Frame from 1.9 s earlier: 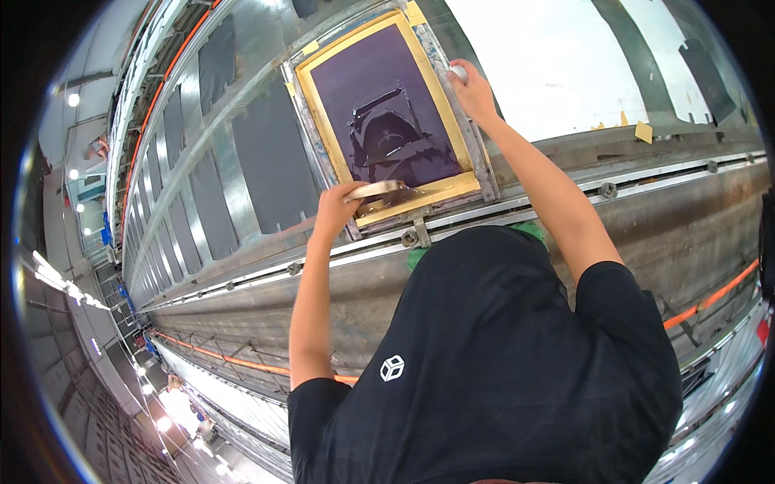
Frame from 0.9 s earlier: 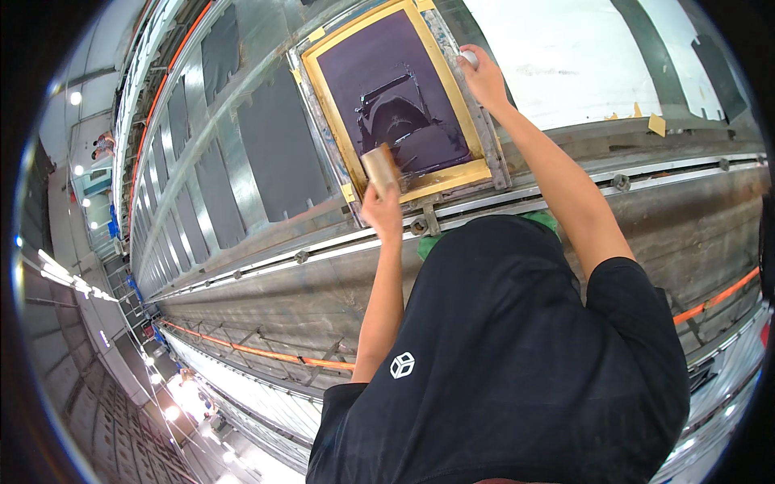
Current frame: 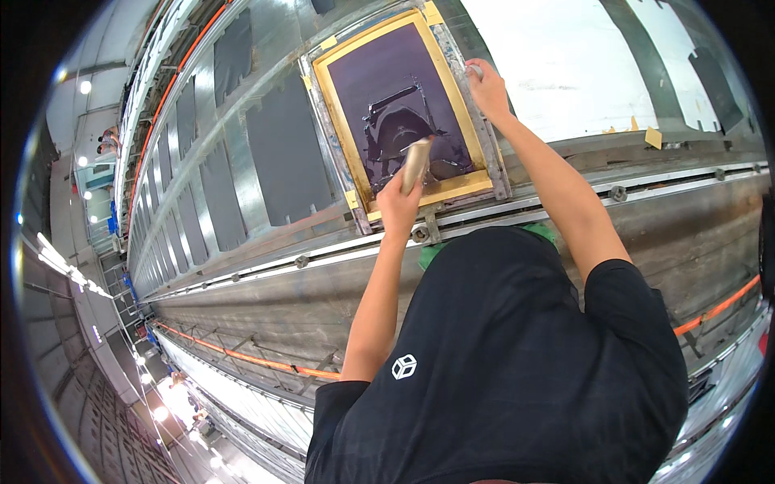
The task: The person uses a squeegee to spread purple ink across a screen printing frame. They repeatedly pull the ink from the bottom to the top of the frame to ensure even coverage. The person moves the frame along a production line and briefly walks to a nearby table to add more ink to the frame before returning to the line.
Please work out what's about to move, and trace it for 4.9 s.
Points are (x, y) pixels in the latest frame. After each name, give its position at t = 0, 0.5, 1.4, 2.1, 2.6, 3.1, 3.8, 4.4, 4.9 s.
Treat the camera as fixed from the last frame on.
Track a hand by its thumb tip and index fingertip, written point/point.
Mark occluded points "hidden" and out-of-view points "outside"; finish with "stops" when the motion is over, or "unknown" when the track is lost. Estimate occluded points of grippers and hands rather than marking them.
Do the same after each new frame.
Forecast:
wooden squeegee: (415, 165) (388, 182) (408, 133) (414, 152) (401, 113) (423, 183) (399, 179) (296, 221) (313, 211)
screen printing frame: (400, 111) (397, 114) (386, 111) (386, 111) (386, 111) (386, 111) (390, 119) (296, 165) (296, 169)
left hand: (419, 183)/(410, 165) (381, 200)/(375, 185) (394, 148)/(401, 129) (397, 169)/(400, 149) (386, 125)/(387, 109) (408, 201)/(412, 181) (396, 204)/(390, 181) (300, 233)/(296, 231) (304, 219)/(308, 209)
right hand: (468, 69)/(467, 62) (473, 67)/(469, 64) (435, 138)/(422, 122) (441, 160)/(427, 141) (423, 113)/(415, 99) (456, 164)/(456, 145) (461, 54)/(459, 54) (350, 119)/(352, 117) (342, 123)/(346, 119)

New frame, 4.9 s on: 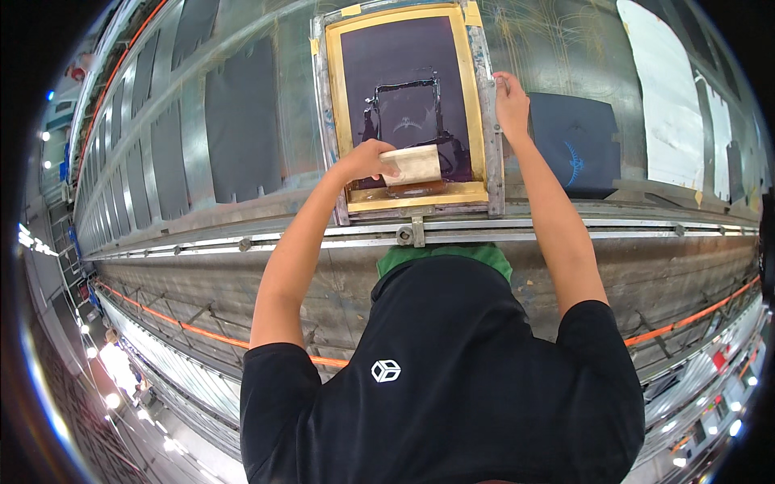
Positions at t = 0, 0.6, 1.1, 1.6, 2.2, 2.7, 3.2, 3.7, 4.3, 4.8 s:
wooden squeegee: (411, 166) (406, 93) (407, 109) (416, 165) (420, 168) (418, 168) (308, 182) (252, 186) (257, 184) (258, 185)
screen printing frame: (407, 104) (404, 101) (404, 101) (404, 101) (404, 101) (410, 101) (311, 119) (258, 140) (245, 147) (251, 143)
left hand: (397, 174)/(396, 161) (388, 100)/(394, 83) (387, 121)/(390, 103) (393, 179)/(399, 161) (398, 180)/(404, 161) (395, 181)/(405, 159) (297, 201)/(296, 181) (247, 198)/(246, 185) stops
right hand: (497, 77)/(495, 74) (434, 98)/(424, 79) (438, 116)/(429, 98) (443, 176)/(433, 155) (447, 181)/(438, 160) (504, 79)/(503, 72) (392, 75)/(392, 74) (311, 102)/(316, 100) (278, 133)/(288, 110) (277, 194)/(267, 177)

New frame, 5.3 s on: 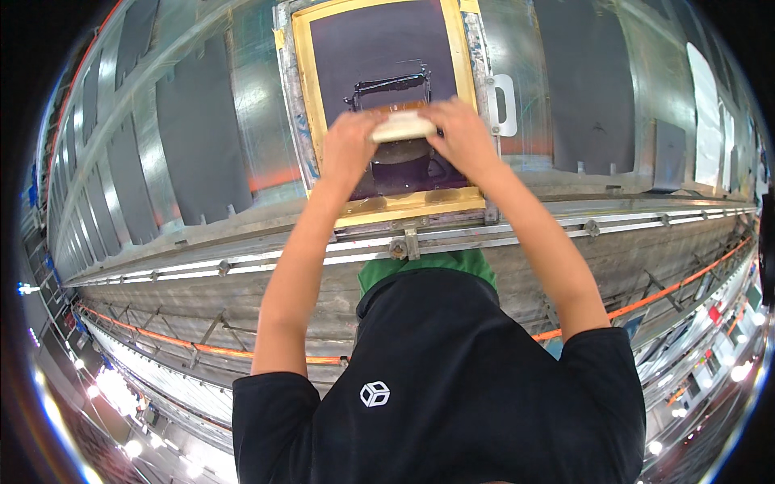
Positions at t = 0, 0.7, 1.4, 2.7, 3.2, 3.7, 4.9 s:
wooden squeegee: (401, 125) (390, 114) (220, 189) (220, 153) (240, 215) (225, 166) (162, 229)
screen printing frame: (389, 102) (390, 95) (221, 141) (216, 148) (216, 148) (239, 136) (156, 183)
left hand: (374, 134)/(384, 117) (366, 136)/(377, 113) (213, 211)/(208, 194) (212, 162)/(211, 148) (229, 222)/(231, 207) (218, 184)/(215, 167) (160, 239)/(155, 230)
right hand: (432, 136)/(423, 114) (493, 73)/(493, 63) (289, 99)/(293, 96) (241, 152)/(226, 141) (257, 219)/(249, 202) (300, 96)/(302, 89) (173, 163)/(179, 150)

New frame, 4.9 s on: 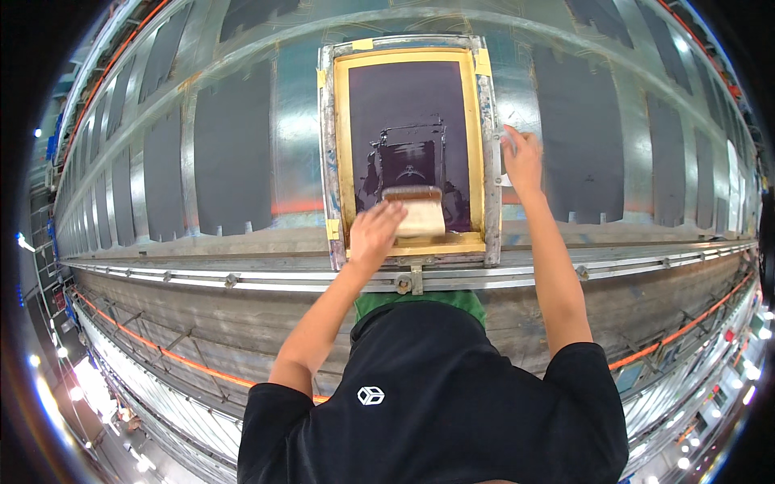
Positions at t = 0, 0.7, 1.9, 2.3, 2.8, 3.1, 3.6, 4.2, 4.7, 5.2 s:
wooden squeegee: (414, 213) (413, 192) (404, 223) (259, 229) (249, 247) (232, 181) (241, 217) (249, 229) (245, 233) (185, 239)
screen printing frame: (409, 148) (406, 145) (408, 146) (264, 165) (260, 171) (237, 173) (237, 173) (237, 173) (251, 167) (185, 187)
left hand: (389, 229)/(404, 211) (386, 204)/(400, 186) (376, 239)/(387, 216) (248, 247)/(248, 227) (237, 259)/(240, 245) (224, 192)/(227, 179) (229, 227)/(231, 211) (236, 240)/(240, 225) (236, 247)/(235, 231) (180, 253)/(177, 238)
right hand: (500, 137)/(505, 127) (440, 208)/(434, 186) (503, 119)/(501, 116) (328, 135)/(333, 132) (314, 146)/(321, 140) (247, 184)/(246, 160) (259, 229)/(247, 213) (270, 239)/(262, 220) (300, 127)/(310, 125) (209, 164)/(216, 162)

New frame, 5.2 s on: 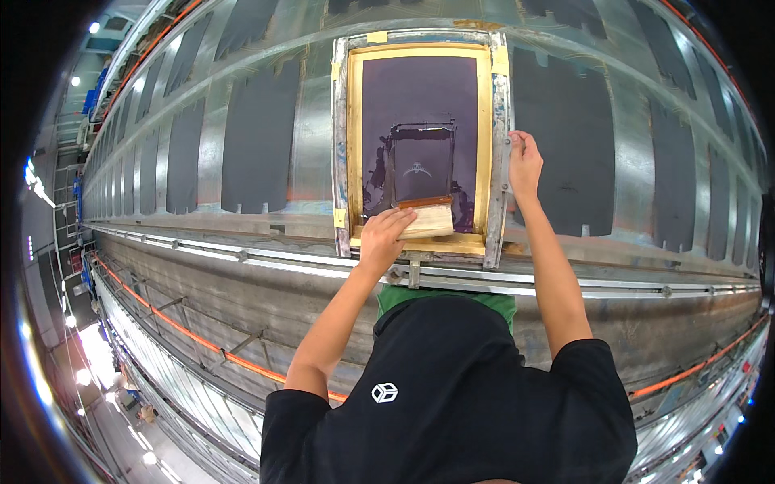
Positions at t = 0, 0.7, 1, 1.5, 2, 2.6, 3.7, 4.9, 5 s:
wooden squeegee: (425, 218) (415, 162) (416, 175) (416, 147) (415, 212) (349, 216) (260, 158) (268, 208) (270, 207)
screen printing frame: (420, 145) (411, 147) (411, 147) (411, 147) (414, 149) (353, 148) (264, 156) stops
left hand: (400, 237)/(414, 214) (390, 174)/(401, 156) (389, 183)/(404, 168) (394, 153)/(405, 142) (390, 223)/(405, 205) (332, 235)/(338, 212) (252, 169)/(254, 154) (255, 219)/(259, 206) (257, 218)/(262, 203)
right hand: (515, 135)/(512, 136) (441, 174)/(456, 135) (440, 192)/(435, 172) (441, 160)/(435, 143) (499, 159)/(509, 147) (438, 121)/(439, 120) (270, 165)/(272, 144) (338, 145)/(351, 133) (342, 133)/(348, 125)

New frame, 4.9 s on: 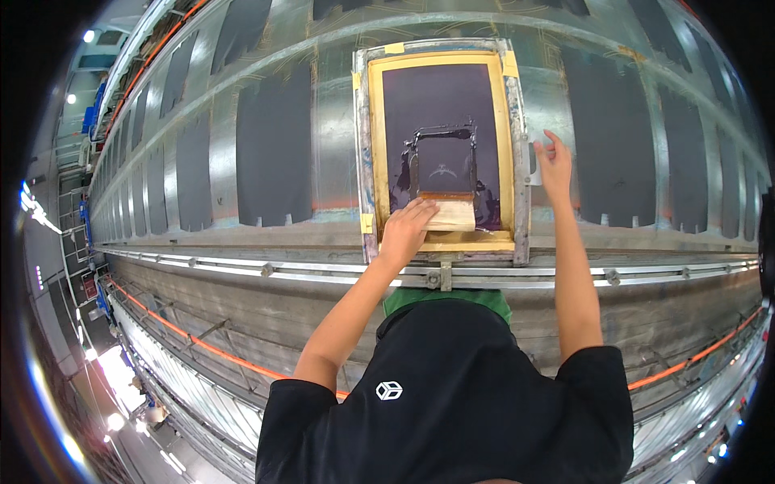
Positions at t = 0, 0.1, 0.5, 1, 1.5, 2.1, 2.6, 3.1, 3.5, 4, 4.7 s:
wooden squeegee: (446, 213) (448, 212) (412, 217) (291, 221) (282, 188) (281, 195) (288, 221) (287, 223) (223, 227) (211, 238) (205, 218)
screen printing frame: (441, 148) (443, 147) (399, 146) (288, 164) (282, 165) (282, 165) (282, 165) (296, 165) (221, 180) (213, 184) (203, 185)
left hand: (421, 228)/(434, 211) (422, 226)/(437, 206) (390, 237)/(397, 213) (278, 238)/(280, 220) (268, 200)/(272, 186) (266, 205)/(272, 190) (274, 229)/(279, 215) (274, 235)/(278, 219) (216, 240)/(216, 226) (206, 247)/(205, 237) (200, 225)/(201, 216)
right hand: (536, 146)/(545, 134) (535, 133)/(534, 124) (504, 117)/(504, 114) (348, 138)/(354, 135) (303, 158)/(310, 136) (297, 206)/(290, 190) (303, 236)/(300, 216) (347, 128)/(354, 124) (248, 158)/(254, 154) (236, 165)/(242, 161) (214, 227)/(209, 216)

